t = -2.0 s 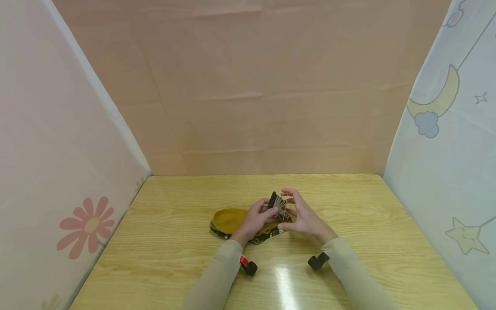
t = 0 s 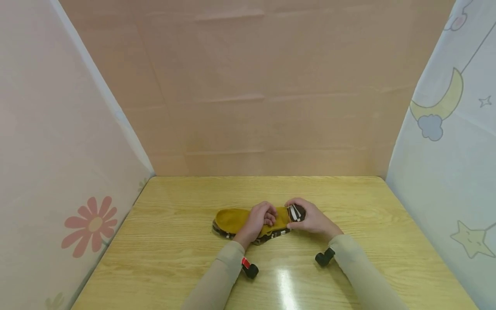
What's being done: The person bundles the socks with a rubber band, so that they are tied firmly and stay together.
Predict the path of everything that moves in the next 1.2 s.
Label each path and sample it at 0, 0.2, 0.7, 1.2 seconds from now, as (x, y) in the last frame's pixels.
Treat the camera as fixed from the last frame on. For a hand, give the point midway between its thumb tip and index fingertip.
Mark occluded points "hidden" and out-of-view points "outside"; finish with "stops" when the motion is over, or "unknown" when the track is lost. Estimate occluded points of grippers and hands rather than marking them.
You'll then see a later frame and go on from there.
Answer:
left hand: (278, 210) (277, 211) (280, 217) (266, 227)

